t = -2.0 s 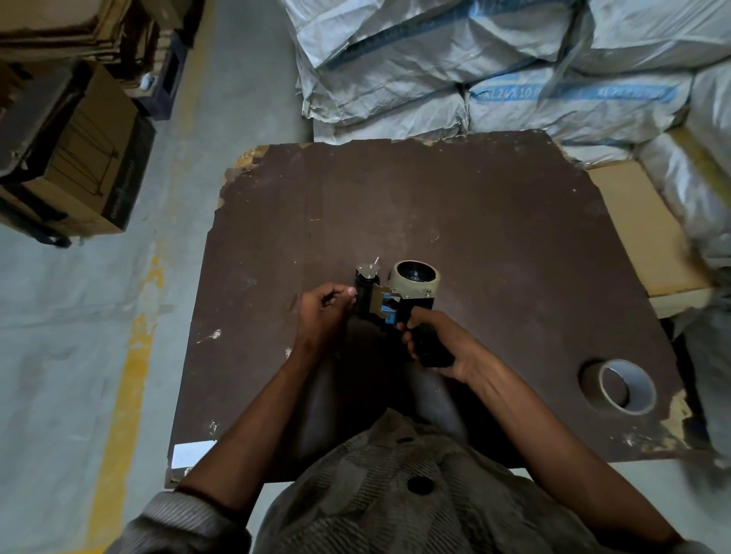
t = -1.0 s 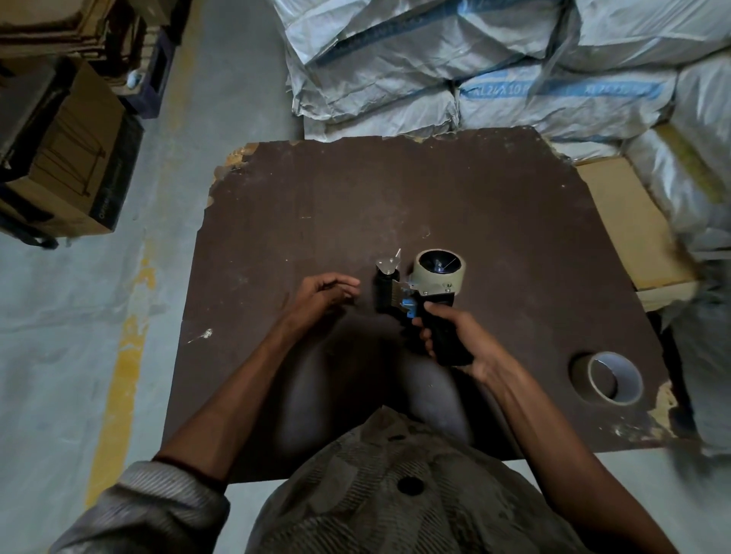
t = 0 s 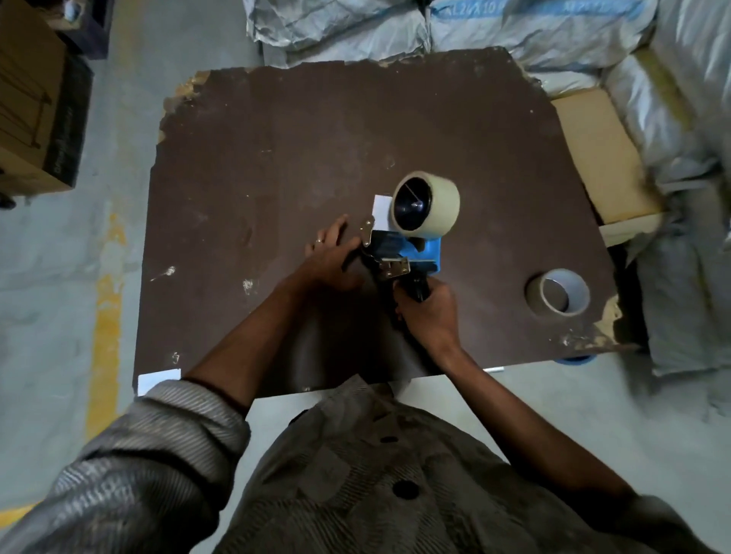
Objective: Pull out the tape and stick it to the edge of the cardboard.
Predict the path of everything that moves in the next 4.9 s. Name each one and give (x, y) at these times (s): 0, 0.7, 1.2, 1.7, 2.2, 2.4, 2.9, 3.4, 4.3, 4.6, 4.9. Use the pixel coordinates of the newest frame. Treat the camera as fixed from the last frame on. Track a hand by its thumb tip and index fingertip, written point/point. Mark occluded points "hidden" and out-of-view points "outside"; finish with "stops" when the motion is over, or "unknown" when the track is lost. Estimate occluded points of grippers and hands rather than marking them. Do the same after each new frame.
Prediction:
blue and black tape dispenser with clear tape roll: (411, 240) (377, 271) (381, 284) (388, 303) (395, 329) (394, 328) (406, 370) (409, 387) (413, 414) (417, 423) (409, 417)
left hand: (362, 284)/(361, 244) (347, 294)/(346, 261) (350, 295)/(346, 257) (351, 300)/(354, 250) (350, 318)/(356, 290) (352, 318)/(356, 289) (354, 321)/(368, 280) (371, 385)/(376, 319) (362, 394)/(379, 325) stops
right hand: (400, 285)/(405, 300) (371, 314)/(378, 306) (376, 326)/(384, 332) (379, 345)/(389, 357) (388, 370)/(397, 386) (387, 370)/(397, 385) (395, 413)/(406, 426) (396, 434)/(394, 447) (402, 464)/(403, 475) (403, 475)/(406, 479) (399, 466)/(399, 478)

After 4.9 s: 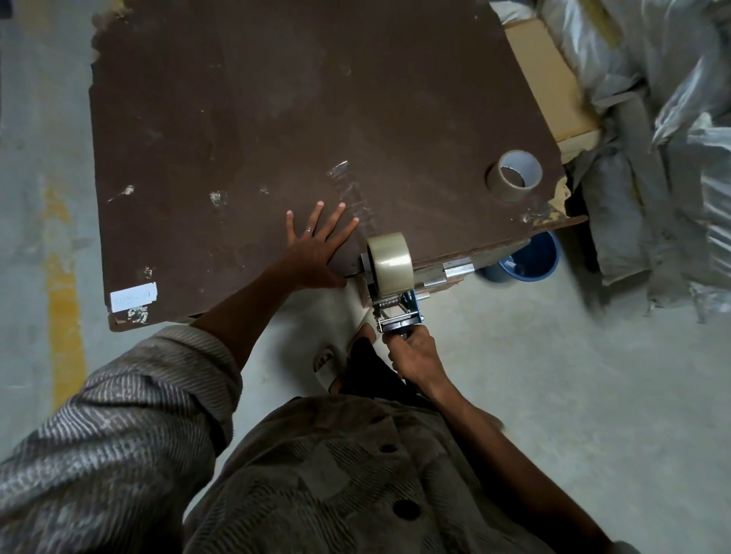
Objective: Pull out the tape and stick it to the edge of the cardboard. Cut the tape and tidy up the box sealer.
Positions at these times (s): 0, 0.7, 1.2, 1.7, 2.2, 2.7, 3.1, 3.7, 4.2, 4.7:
blue and black tape dispenser with clear tape roll: (392, 292) (382, 295) (409, 296) (430, 260) (421, 236) (416, 219) (418, 182) (412, 112) (388, 94) (382, 84)
left hand: (345, 288)/(354, 219) (343, 290)/(353, 221) (344, 289)/(354, 220) (352, 263)/(354, 219) (352, 239)/(353, 225) (353, 218)/(349, 208) (366, 193)/(365, 184) (349, 139)/(346, 111) (327, 103)/(326, 93) (318, 94)/(318, 90)
right hand: (387, 337)/(388, 348) (380, 340)/(383, 345) (399, 338)/(398, 352) (410, 286)/(405, 296) (402, 252)/(391, 263) (397, 236)/(387, 247) (401, 200)/(392, 210) (397, 120)/(385, 131) (375, 102)/(362, 114) (371, 93)/(361, 104)

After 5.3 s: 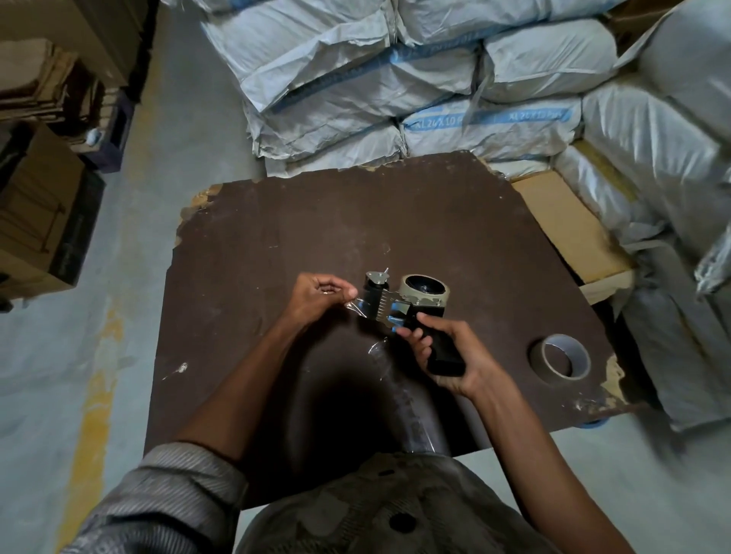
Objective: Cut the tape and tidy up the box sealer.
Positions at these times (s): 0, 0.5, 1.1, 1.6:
blue and black tape dispenser with clear tape roll: (411, 312) (404, 310) (404, 274) (406, 240)
left hand: (352, 296)/(352, 291) (332, 292)/(337, 284) (327, 261)/(333, 253) (324, 280)/(322, 272)
right hand: (415, 318)/(395, 332) (420, 319)/(399, 331) (413, 278)/(399, 292) (400, 260)/(393, 263)

